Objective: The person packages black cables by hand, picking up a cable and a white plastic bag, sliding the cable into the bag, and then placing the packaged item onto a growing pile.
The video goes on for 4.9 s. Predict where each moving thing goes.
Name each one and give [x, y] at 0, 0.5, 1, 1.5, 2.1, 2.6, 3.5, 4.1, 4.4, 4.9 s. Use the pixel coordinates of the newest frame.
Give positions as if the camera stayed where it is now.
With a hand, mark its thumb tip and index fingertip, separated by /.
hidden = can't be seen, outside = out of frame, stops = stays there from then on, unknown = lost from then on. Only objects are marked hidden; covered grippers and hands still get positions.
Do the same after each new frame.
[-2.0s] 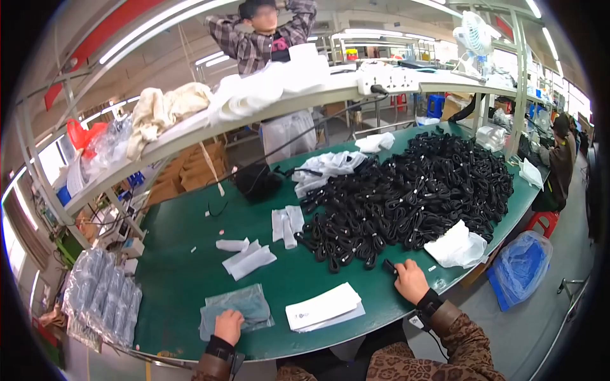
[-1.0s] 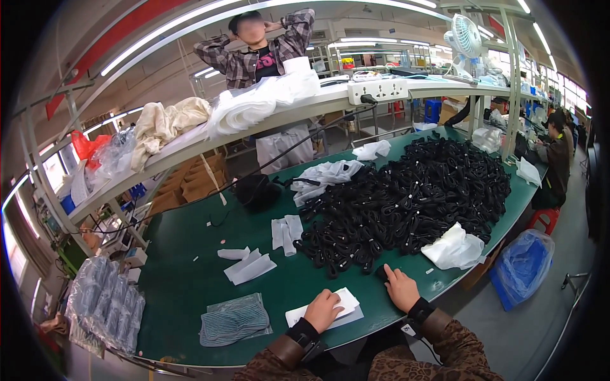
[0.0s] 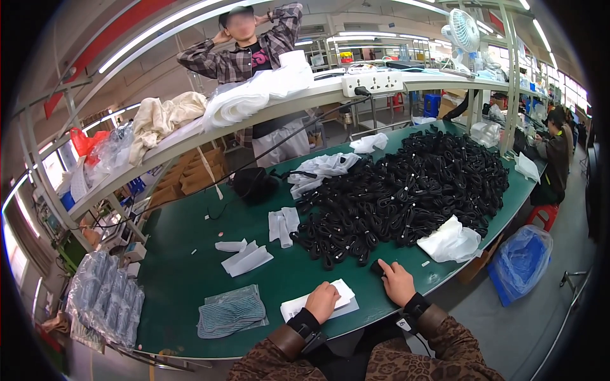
coiled black cable: [377, 269] [376, 271] [356, 272] [349, 277] [341, 289] [352, 290] hidden hidden hidden hidden
white plastic bag: [316, 300] [317, 299] [318, 297] [322, 298] [322, 300] [317, 295] [258, 272] stops
coiled black cable: hidden hidden hidden hidden hidden hidden [368, 243] [379, 263] [352, 282] [358, 297]
left hand: [339, 297]/[335, 295] [335, 295]/[332, 295] [330, 293]/[328, 293] [326, 289]/[323, 290] [328, 293]/[326, 292] [334, 295]/[331, 292] [309, 273]/[306, 265] [337, 295]/[333, 294] [334, 292]/[331, 290] [338, 298]/[339, 295]

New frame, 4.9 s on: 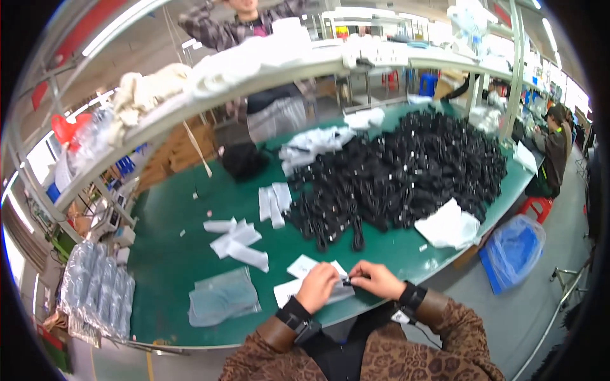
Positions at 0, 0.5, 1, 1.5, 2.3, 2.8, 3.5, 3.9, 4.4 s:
coiled black cable: [353, 280] [324, 250] hidden hidden hidden hidden hidden hidden hidden
white plastic bag: [313, 272] [316, 260] [253, 238] [253, 238] [253, 238] [253, 238] hidden hidden hidden
coiled black cable: hidden hidden [368, 228] [370, 242] [351, 256] [355, 278] hidden hidden hidden
white plastic bag: hidden hidden [317, 280] [307, 282] [313, 278] [311, 275] [267, 232] [255, 228] [249, 234]
coiled black cable: hidden hidden hidden hidden hidden hidden [369, 217] [371, 230] [359, 254]
left hand: [332, 280]/[333, 277] [302, 244]/[304, 244] [296, 252]/[291, 242] [336, 278]/[331, 273] [325, 269]/[321, 268] [331, 275]/[330, 273] [240, 219]/[245, 217] [234, 225]/[227, 218] [336, 278]/[331, 276]
right hand: [353, 282]/[350, 277] [340, 257]/[335, 246] [364, 246]/[366, 236] [376, 252]/[378, 244] [361, 266]/[353, 248] [355, 280]/[349, 270] [362, 229]/[367, 221] [379, 238]/[380, 233] [363, 263]/[362, 248]

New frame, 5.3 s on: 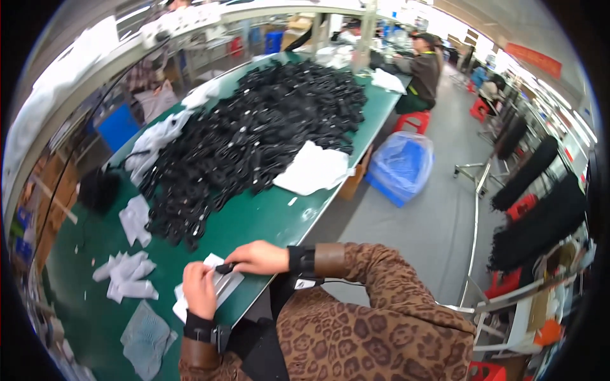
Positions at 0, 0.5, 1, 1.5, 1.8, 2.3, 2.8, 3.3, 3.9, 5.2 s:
white plastic bag: [138, 290] [138, 290] [138, 290] [138, 290] [138, 290] [138, 290] [138, 290] [138, 290] [138, 290] [167, 269]
white plastic bag: [202, 281] [210, 272] [214, 265] [160, 249] [126, 262] [126, 262] [126, 262] [126, 262] [126, 262] [133, 246]
coiled black cable: hidden hidden hidden hidden hidden [237, 218] [236, 235] [237, 262] [213, 246] hidden
white plastic bag: hidden hidden hidden [209, 282] [209, 282] [204, 288] [204, 282] [195, 273] [202, 269] hidden
left hand: [211, 272]/[209, 273] [207, 266]/[205, 267] [209, 256]/[205, 254] [133, 250]/[135, 245] [179, 272]/[173, 264] [225, 275]/[220, 276] [219, 266]/[215, 267] [218, 265]/[214, 264] [194, 254]/[191, 252] [169, 273]/[155, 253]
right hand: [238, 270]/[230, 262] [237, 267]/[227, 260] [233, 262]/[225, 255] [218, 220]/[208, 206] [228, 210]/[228, 195] [249, 223]/[242, 209] [243, 244]/[231, 231] [242, 263]/[228, 256] [209, 256]/[202, 242] [184, 241]/[166, 225]

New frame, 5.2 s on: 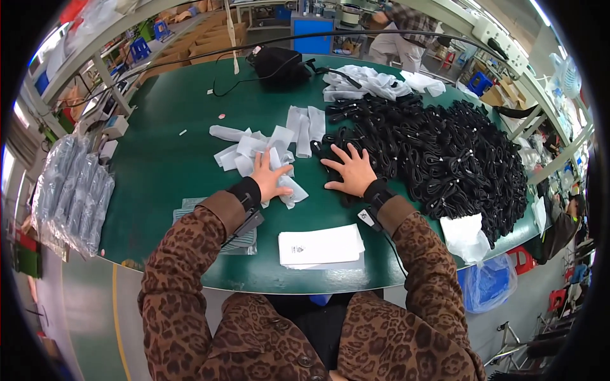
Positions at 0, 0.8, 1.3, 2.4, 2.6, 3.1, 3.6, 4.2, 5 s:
white plastic bag: [289, 190] [262, 168] [262, 168] hidden hidden hidden hidden hidden hidden
white plastic bag: [278, 145] [257, 128] stops
coiled black cable: hidden [348, 184] [375, 185] [382, 237] [379, 239] [369, 239] [358, 248] [351, 244] hidden
white plastic bag: [319, 245] [319, 245] [319, 245] [318, 242] [316, 239] [319, 241] [319, 235] [325, 230] [272, 165]
coiled black cable: hidden hidden hidden hidden hidden hidden hidden [397, 226] [384, 220]
left hand: [286, 193]/[289, 167] [252, 199]/[249, 175] [237, 226]/[233, 220] [350, 243]/[346, 240] [346, 243]/[342, 239] [340, 239]/[338, 237] [337, 237]/[336, 235] [345, 230]/[344, 226] [343, 234]/[344, 225]
right hand: [330, 185]/[327, 159] [362, 199]/[359, 189] [377, 186]/[374, 178] [383, 243]/[388, 232] [382, 247]/[384, 236] [380, 249]/[375, 240] [376, 252]/[366, 245] [360, 247]/[360, 237] [387, 228]/[392, 216]

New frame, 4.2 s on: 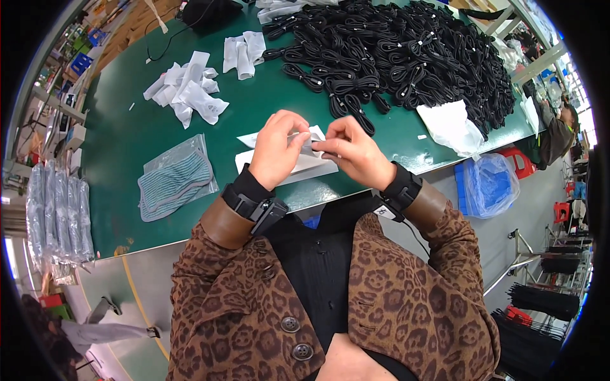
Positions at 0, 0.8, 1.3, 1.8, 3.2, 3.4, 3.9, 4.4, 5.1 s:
white plastic bag: [281, 141] [212, 95] [212, 95] [212, 95] hidden hidden hidden hidden hidden
coiled black cable: [360, 116] [353, 121] [340, 138] [332, 147] hidden hidden hidden hidden hidden
white plastic bag: hidden [297, 153] [286, 154] [286, 147] [222, 94] [235, 83] [243, 79] stops
coiled black cable: hidden hidden hidden [357, 87] [353, 94] [354, 114] [343, 136] [343, 157] [288, 90]
white plastic bag: hidden hidden hidden hidden [294, 154] [294, 154] [283, 153] [290, 146] [286, 112]
left hand: [304, 136]/[301, 131] [305, 141]/[303, 132] [307, 146]/[304, 143] [307, 145]/[303, 142] [189, 74]/[184, 71] [283, 120]/[284, 116] [309, 149]/[306, 145] [315, 150]/[311, 147] [266, 89]/[272, 88]
right hand: [325, 150]/[320, 137] [360, 130]/[362, 116] [350, 149]/[346, 133] [352, 155]/[342, 142] [362, 112]/[365, 101] [353, 128]/[355, 108] [353, 150]/[347, 127] [346, 161]/[336, 145] [337, 103]/[340, 92]

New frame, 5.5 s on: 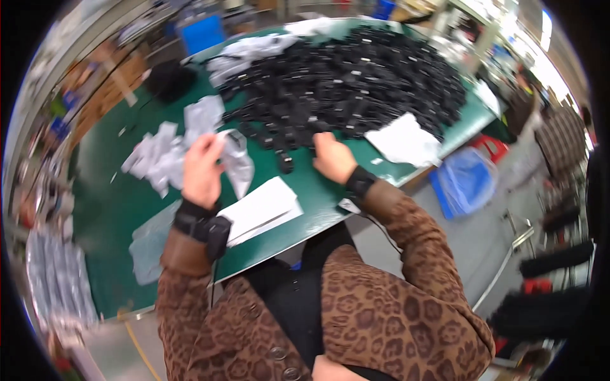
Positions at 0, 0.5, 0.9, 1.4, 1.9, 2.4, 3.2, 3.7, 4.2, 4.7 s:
white plastic bag: [236, 162] [252, 186] [262, 197] [268, 193] [258, 215] [266, 204] [165, 171] stops
coiled black cable: [316, 133] [293, 149] [273, 175] [277, 172] [254, 202] [280, 150] [300, 184] [296, 192] [294, 198] [290, 201]
white plastic bag: [259, 209] [259, 209] [259, 209] hidden hidden hidden [249, 213] [249, 212] [245, 209] [246, 203]
left hand: [221, 141]/[222, 140] [237, 148]/[246, 148] [249, 153]/[260, 154] [262, 160]/[269, 154] [239, 171]/[256, 165] [255, 179]/[269, 182] [279, 204]/[274, 199] [271, 199]/[268, 199] stops
right hand: [321, 153]/[321, 146] [284, 166]/[285, 149] [276, 179]/[269, 166] [281, 175]/[273, 158] [267, 197]/[268, 189] [272, 164]/[272, 147] [306, 191]/[298, 173] [312, 196]/[292, 190] [311, 202]/[289, 201] [304, 205]/[291, 198]

